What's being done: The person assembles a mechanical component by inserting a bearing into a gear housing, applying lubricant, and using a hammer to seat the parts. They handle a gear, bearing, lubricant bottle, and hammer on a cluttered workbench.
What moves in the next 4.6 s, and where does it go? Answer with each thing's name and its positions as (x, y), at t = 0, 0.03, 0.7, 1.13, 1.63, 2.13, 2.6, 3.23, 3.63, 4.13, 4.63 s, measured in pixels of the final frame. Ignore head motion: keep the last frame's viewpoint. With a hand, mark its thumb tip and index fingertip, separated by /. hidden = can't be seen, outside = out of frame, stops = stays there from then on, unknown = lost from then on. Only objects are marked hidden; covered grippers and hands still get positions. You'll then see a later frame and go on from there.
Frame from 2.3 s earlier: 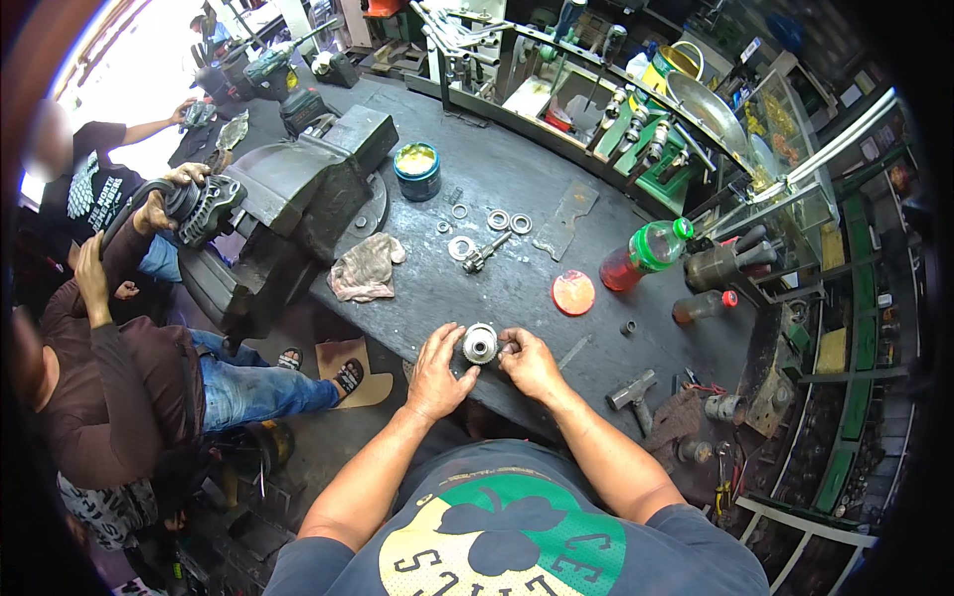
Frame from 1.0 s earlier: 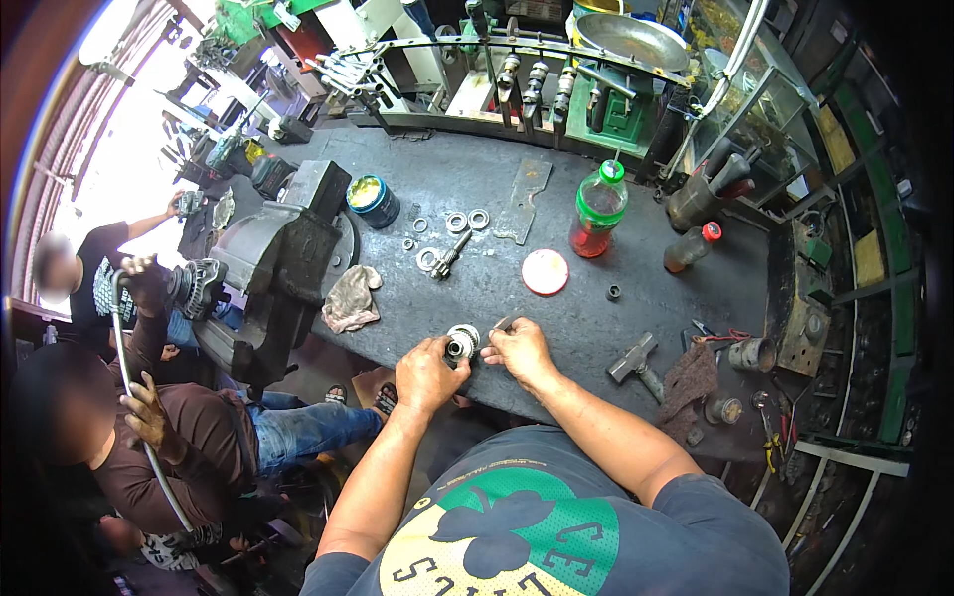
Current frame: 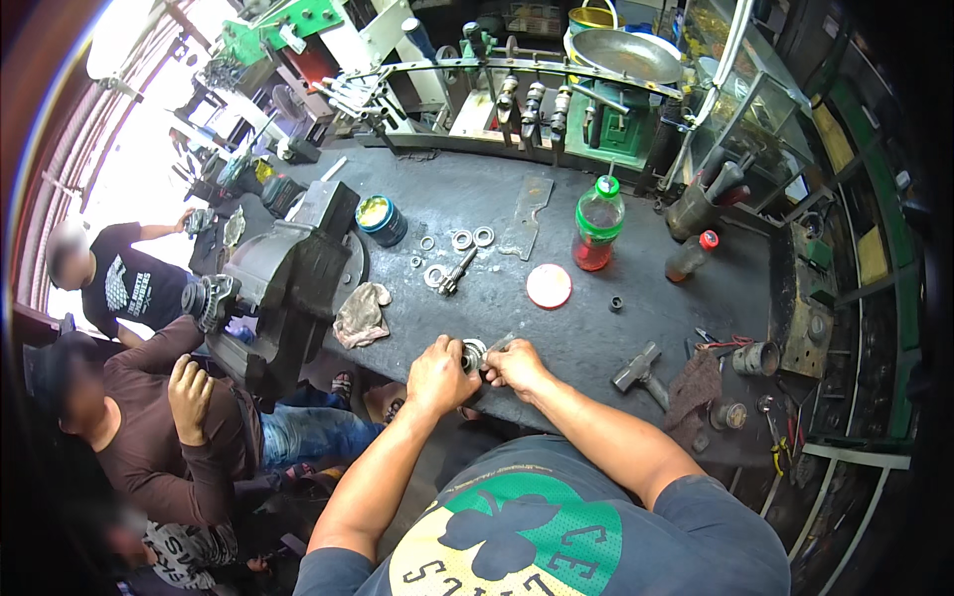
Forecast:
steel gear with hub: (473, 355) (472, 354) (468, 353) (465, 354) (465, 354) (465, 354) (465, 354) (464, 356) (444, 361) (438, 365) (447, 380)
large flat metal washer: (470, 358) (469, 357) (464, 355) (454, 358) (462, 358) (480, 352) (504, 332) (522, 343) stops
thin flat metal blade: (499, 346) (499, 346) (504, 347) (494, 338) (507, 332) (518, 326) (541, 309) (539, 328) (538, 332) hidden hidden
left hand: (470, 369)/(459, 344) (470, 371)/(461, 345) (467, 373)/(456, 340) (440, 363)/(448, 360) (449, 360)/(448, 352) (441, 371)/(439, 363) (467, 380)/(442, 350) (480, 375)/(455, 338) (434, 374)/(449, 349) (434, 374)/(445, 350) (468, 390)/(438, 357)
right hand: (487, 351)/(484, 357) (485, 353)/(482, 358) (492, 350)/(489, 354) (480, 349)/(471, 349) (478, 338)/(477, 332) (497, 345)/(496, 333) (522, 321)/(522, 319) (531, 337)/(535, 330) (534, 340)/(538, 325) (543, 346)/(550, 325) (521, 339)/(517, 313)

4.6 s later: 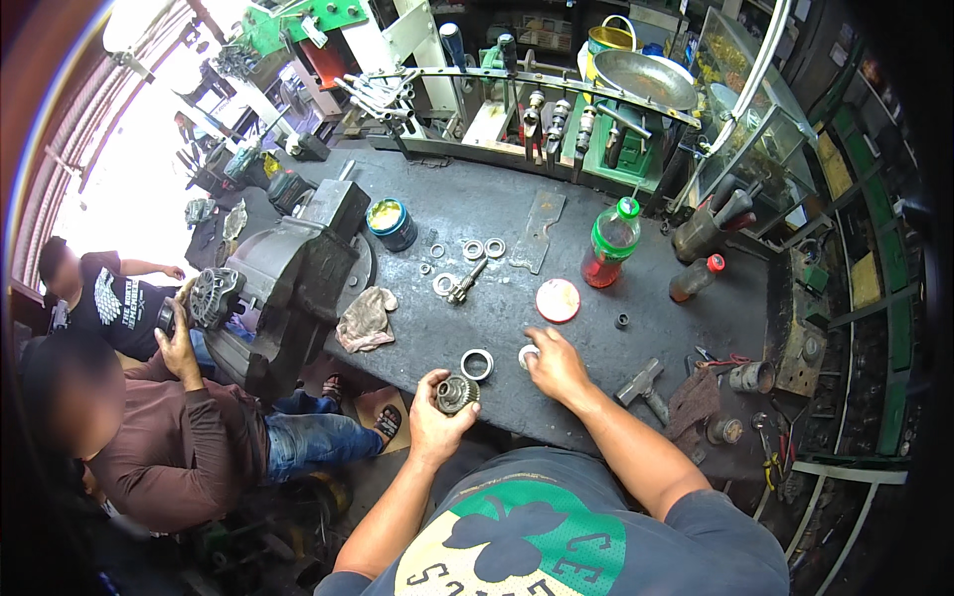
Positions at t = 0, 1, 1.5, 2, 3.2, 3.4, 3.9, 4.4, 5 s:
steel gear with hub: (456, 393) (448, 371) (451, 371) (468, 374) (478, 381) (477, 378) (468, 375) (470, 363) (479, 364)
splined pinion shaft: (467, 282) (502, 371) (484, 375) (464, 376) (469, 385) (476, 383) (495, 392) (523, 302) (515, 296)
left hand: (474, 405)/(445, 370) (416, 358)/(449, 356) (434, 370)/(444, 346) (464, 386)/(451, 345) (470, 401)/(458, 348) (471, 396)/(461, 349) (455, 384)/(454, 351) (489, 376)/(455, 336) (490, 384)/(466, 338)
right hand: (527, 355)/(524, 330) (506, 389)/(519, 355) (488, 395)/(506, 356) (473, 408)/(483, 367) (498, 388)/(483, 385) (489, 401)/(488, 377) (498, 408)/(504, 383) (521, 323)/(531, 299) (540, 362)/(536, 347)

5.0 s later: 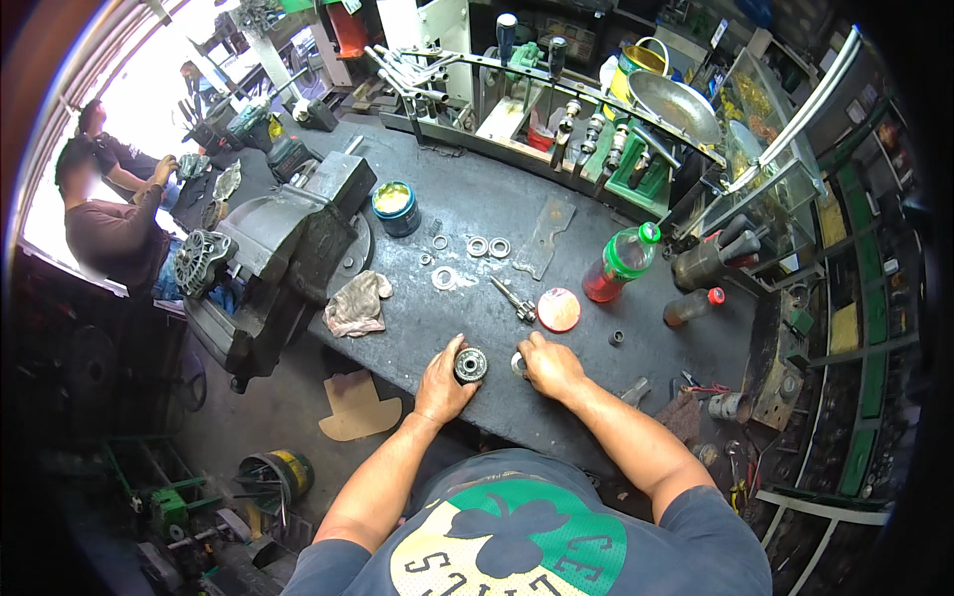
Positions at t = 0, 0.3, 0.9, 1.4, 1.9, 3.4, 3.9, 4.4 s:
large flat metal washer: (519, 364) (515, 363) (468, 363) stops
large flat metal washer: (444, 277) (444, 277) (444, 277) (444, 277) (444, 277) (444, 277) (450, 278) (485, 346)
dirty light rag: (356, 304) (356, 304) (356, 304) (356, 304) (356, 304) (385, 340) (361, 315) (361, 315)
left hand: (476, 384)/(458, 336) (473, 387)/(452, 335) (458, 368)/(443, 341) (462, 369)/(449, 343) (459, 365)/(443, 337) (388, 319)/(391, 320) (355, 360)/(353, 319) (361, 369)/(363, 340)
right hand: (528, 368)/(526, 352) (516, 362)/(518, 353) (481, 355)/(486, 350) (484, 360)/(494, 357) (479, 359)/(491, 351) (375, 346)/(362, 341) (455, 289)/(467, 272) (486, 341)/(500, 340)

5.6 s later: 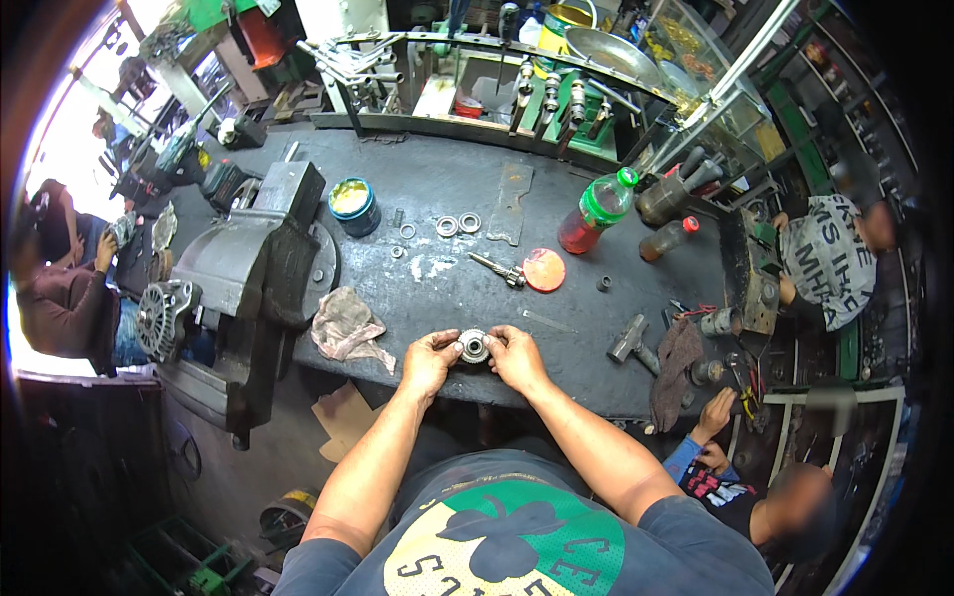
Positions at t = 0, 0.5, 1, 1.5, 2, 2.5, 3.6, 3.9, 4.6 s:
blue-handled screwdriver: hidden hidden hidden hidden hidden hidden outside outside (656, 253)
left hand: (460, 346)/(458, 334) (463, 368)/(452, 335) (465, 372)/(461, 331) (408, 387)/(389, 349) (368, 479)/(342, 468) (359, 478)/(344, 475) (334, 471)/(322, 466) (328, 450)/(315, 446) (355, 442)/(344, 437)
right hand: (486, 339)/(488, 336) (479, 361)/(485, 328) (481, 370)/(483, 332) (506, 386)/(509, 355) (511, 378)/(508, 354) (496, 321)/(495, 292) outside outside (690, 220)/(664, 236)

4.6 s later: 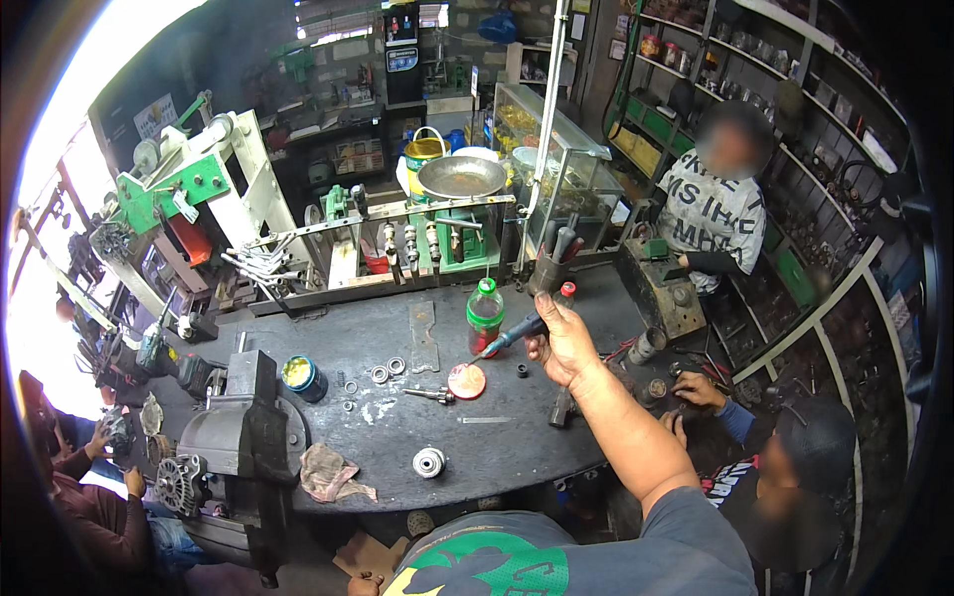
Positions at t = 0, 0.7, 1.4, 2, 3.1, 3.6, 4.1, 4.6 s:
blue-handled screwdriver: (510, 337) (493, 396) (499, 454) (497, 438) hidden (518, 442) stops
left hand: (377, 572)/(365, 571) (378, 539)/(362, 524) (446, 476)/(428, 441) (448, 479)/(418, 447) (303, 564)/(296, 551) (304, 553)/(301, 555) (292, 544)/(293, 550) (317, 547)/(313, 539)
right hand: (542, 293)/(532, 314) (481, 407)/(491, 387) (488, 463)/(492, 446) (490, 451)/(488, 437) (221, 518)/(163, 462) (222, 518)/(169, 462) (213, 502)/(168, 458) (215, 507)/(171, 461)

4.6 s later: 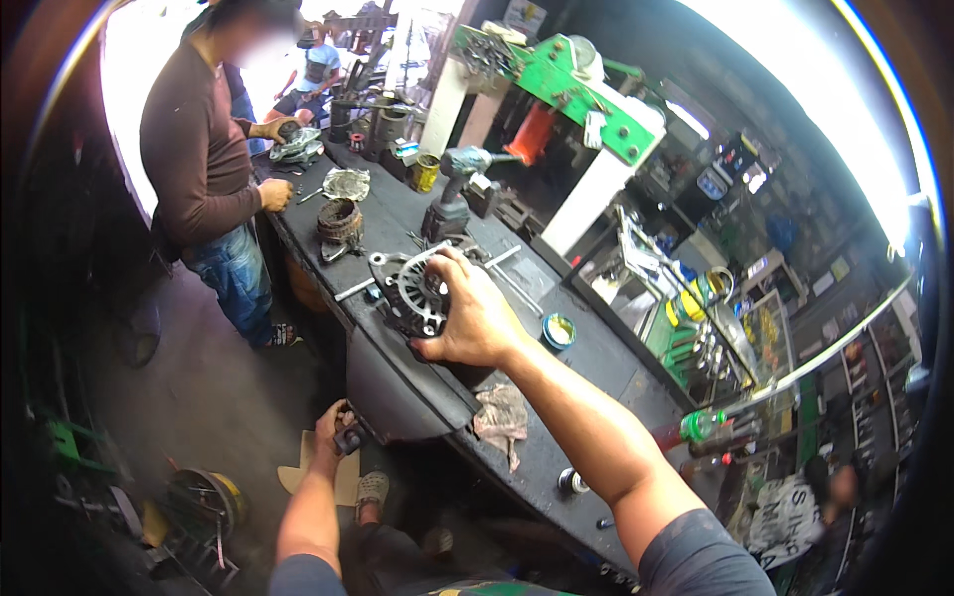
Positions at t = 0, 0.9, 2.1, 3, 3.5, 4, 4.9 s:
aluminium alternator housing: (413, 292) (423, 245) (418, 218) hidden hidden hidden hidden
steel vise handle: (349, 434) (389, 476) (364, 416) (599, 567) (355, 388) (361, 406) (540, 513)
left hand: (368, 435)/(370, 426) (297, 531)/(278, 526) (332, 426)/(346, 440) (382, 500)/(399, 475) (276, 360)/(291, 338) (312, 367)/(329, 355) (355, 490)/(376, 455)
right hand: (423, 344)/(435, 263) (421, 294)/(456, 224) (540, 324)/(551, 284) (539, 478)/(573, 464) (542, 479)/(575, 466) (538, 469)/(572, 457) (542, 479)/(575, 469)

